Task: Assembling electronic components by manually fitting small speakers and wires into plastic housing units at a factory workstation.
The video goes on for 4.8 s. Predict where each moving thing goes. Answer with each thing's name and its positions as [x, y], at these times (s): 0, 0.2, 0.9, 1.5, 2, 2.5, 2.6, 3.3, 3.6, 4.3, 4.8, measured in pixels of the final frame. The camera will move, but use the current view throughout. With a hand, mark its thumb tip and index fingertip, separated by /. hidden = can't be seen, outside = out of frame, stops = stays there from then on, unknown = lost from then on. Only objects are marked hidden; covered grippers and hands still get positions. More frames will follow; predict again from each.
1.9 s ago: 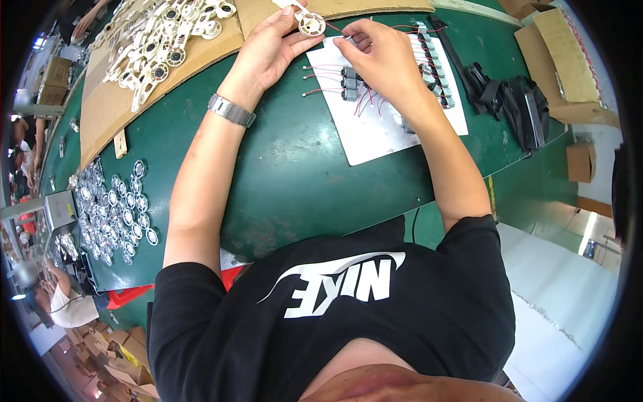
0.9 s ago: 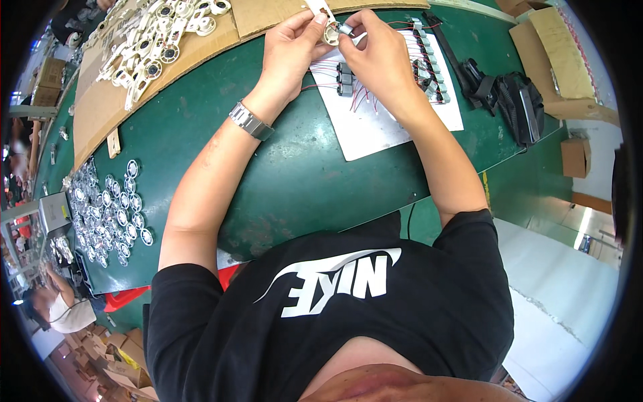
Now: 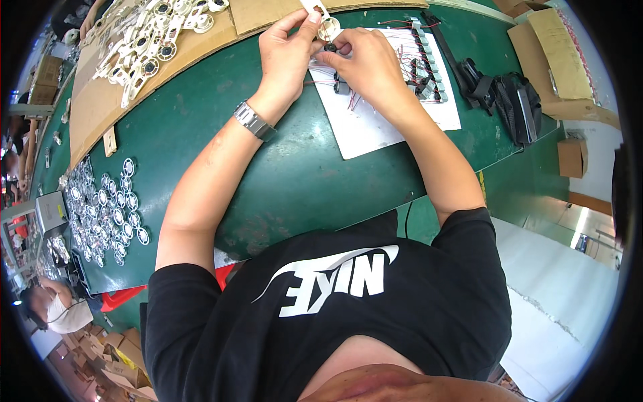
cream plastic housing: [321, 18] [318, 16] [325, 16] [330, 17] [338, 23] [331, 23] [335, 23] outside hidden hidden hidden
small wired speaker: [331, 47] [338, 32] [341, 27] [340, 23] [345, 32] [338, 30] [341, 30] hidden hidden hidden hidden
small wired speaker: [341, 66] [341, 66] [341, 66] [341, 66] [341, 66] [341, 66] [341, 66] [341, 66] [339, 65] [336, 63] [341, 43]
small wired speaker: [342, 77] [342, 77] [342, 77] [342, 77] [342, 77] [342, 77] [342, 77] [342, 77] [342, 77] [342, 77] [337, 54]
small wired speaker: [342, 88] [342, 88] [342, 88] [342, 88] [342, 88] [342, 88] [342, 88] [342, 88] [342, 88] [342, 88] [338, 61]
left hand: [317, 17]/[320, 13] [314, 16]/[317, 9] [324, 21]/[322, 15] [318, 17]/[324, 15] [330, 25]/[333, 22] [323, 21]/[326, 19] [323, 19]/[328, 19] outside outside outside outside
right hand: [325, 59]/[340, 47] [328, 43]/[342, 34] [332, 36]/[342, 27] [334, 27]/[341, 12] [337, 37]/[335, 20] [331, 35]/[325, 25] [335, 31]/[327, 22] [341, 43]/[336, 37] [341, 68]/[338, 55] [335, 71]/[339, 62] [336, 48]/[332, 42]

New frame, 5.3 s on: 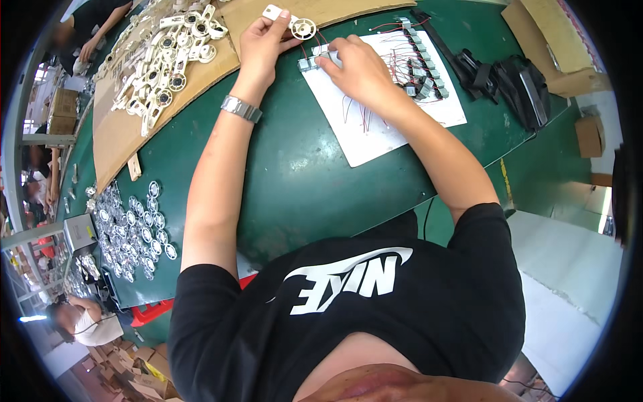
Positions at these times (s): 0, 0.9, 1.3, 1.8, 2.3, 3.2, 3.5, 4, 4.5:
cream plastic housing: [292, 23] [349, 40] [349, 38] [408, 79] [445, 136] [461, 162] [461, 162] [470, 147] hidden
small wired speaker: [333, 57] [361, 36] [375, 26] [394, 24] [343, 53] [295, 148] [297, 148] [298, 116] [343, 16]
left hand: [286, 13]/[289, 22] [339, 51]/[338, 54] [332, 46]/[331, 45] [399, 106]/[390, 109] [431, 175]/[429, 169] [439, 194]/[429, 192] [438, 198]/[430, 194] [439, 178]/[437, 175] outside
right hand: [321, 60]/[332, 53] [364, 24]/[361, 20] [375, 19]/[371, 20] [390, 4]/[381, 12] [346, 44]/[332, 41] [305, 152]/[289, 157] [307, 152]/[289, 156] [308, 124]/[289, 115] [338, 21]/[341, 12]

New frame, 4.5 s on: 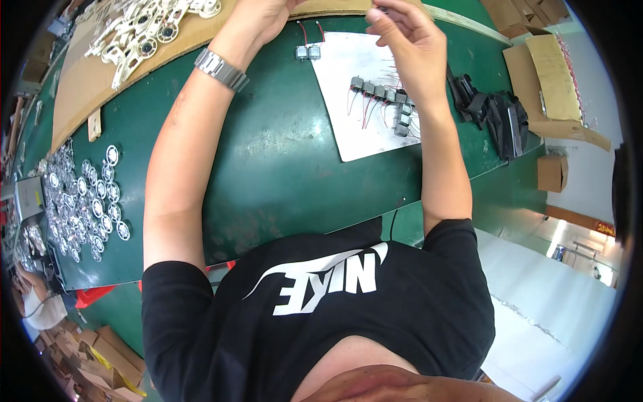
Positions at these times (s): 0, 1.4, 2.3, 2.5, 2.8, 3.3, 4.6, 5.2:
small wired speaker: [380, 10] [368, 18] [361, 15] [365, 25] [363, 27] [364, 25] hidden hidden
left hand: outside [350, 11]/outside outside [348, 8]/outside [352, 9]/outside [354, 11]/outside outside outside
right hand: [373, 13]/[376, 7] [366, 28]/[374, 19] [360, 16]/[368, 14] [361, 25]/[352, 14] [354, 24]/[344, 15] [360, 20]/[345, 15] [300, 70]/[310, 48] [308, 68]/[312, 42]

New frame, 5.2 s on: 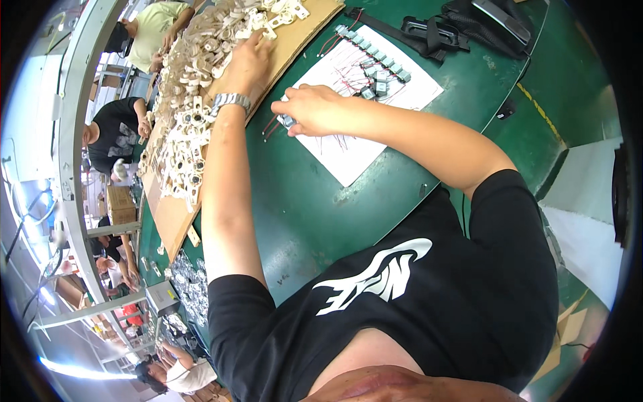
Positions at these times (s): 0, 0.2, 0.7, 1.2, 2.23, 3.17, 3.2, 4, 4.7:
cream plastic housing: hidden hidden [251, 64] [234, 95] [258, 89] [262, 85] stops
small wired speaker: [285, 120] [286, 121] [292, 112] [299, 103] [284, 100] [284, 100] [284, 100] [284, 100] hidden
left hand: [270, 43]/[261, 31] [279, 40]/[266, 38] [250, 70]/[244, 65] [225, 90]/[230, 97] [242, 84]/[252, 87] [247, 80]/[258, 83] [250, 80]/[260, 83] [264, 81]/[269, 84] [251, 83]/[260, 82]
right hand: [294, 131]/[283, 111] [296, 125]/[287, 110] [297, 116]/[291, 100] [305, 107]/[298, 100] [278, 83]/[278, 72] [287, 86]/[278, 72] [288, 84]/[278, 71] [292, 87]/[288, 79] [277, 91]/[270, 77]

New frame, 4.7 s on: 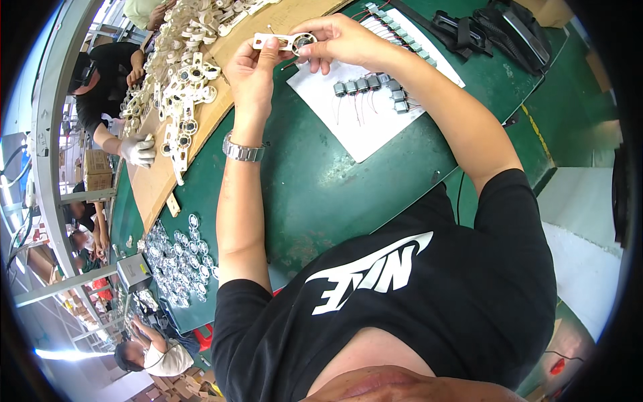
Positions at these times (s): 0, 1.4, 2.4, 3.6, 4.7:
cream plastic housing: hidden hidden hidden [261, 35] [290, 49]
small wired speaker: hidden hidden [311, 62] [308, 33] [306, 46]
left hand: [270, 38]/[278, 40] [280, 37]/[284, 39] [257, 13]/[251, 7] [251, 50]/[245, 38] [274, 63]/[275, 48]
right hand: [297, 52]/[288, 38] [296, 42]/[289, 45] [313, 69]/[313, 58] [304, 41]/[305, 28] [305, 56]/[303, 40]

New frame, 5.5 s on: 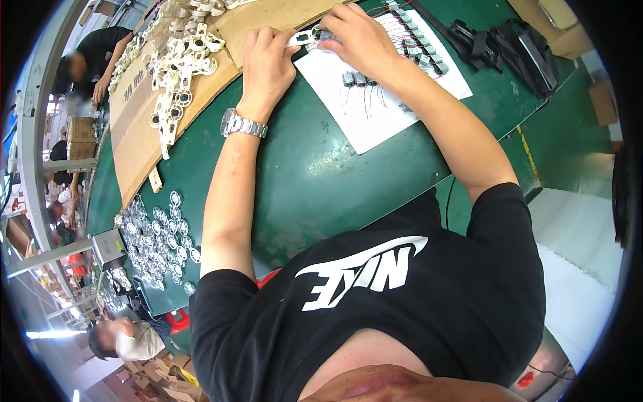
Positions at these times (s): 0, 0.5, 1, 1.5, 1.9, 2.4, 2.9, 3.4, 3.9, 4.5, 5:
cream plastic housing: [305, 37] [308, 35] [306, 38] [312, 36] [317, 37] [318, 36] [327, 2] outside hidden hidden hidden
left hand: [290, 46]/[294, 33] [293, 45]/[298, 30] [292, 45]/[298, 29] [286, 46]/[290, 26] [291, 46]/[297, 29] [289, 44]/[294, 28] [306, 26]/[285, 8] [302, 13]/[292, 1] [310, 13]/[311, 10] [283, 53]/[282, 40] [274, 32]/[275, 26]
right hand: [326, 41]/[327, 26] [331, 45]/[329, 34] [332, 36]/[324, 26] [319, 40]/[313, 33] [324, 40]/[322, 38] [324, 36]/[323, 30] outside outside [241, 46]/[232, 32] [379, 72]/[363, 47] [355, 73]/[355, 56]

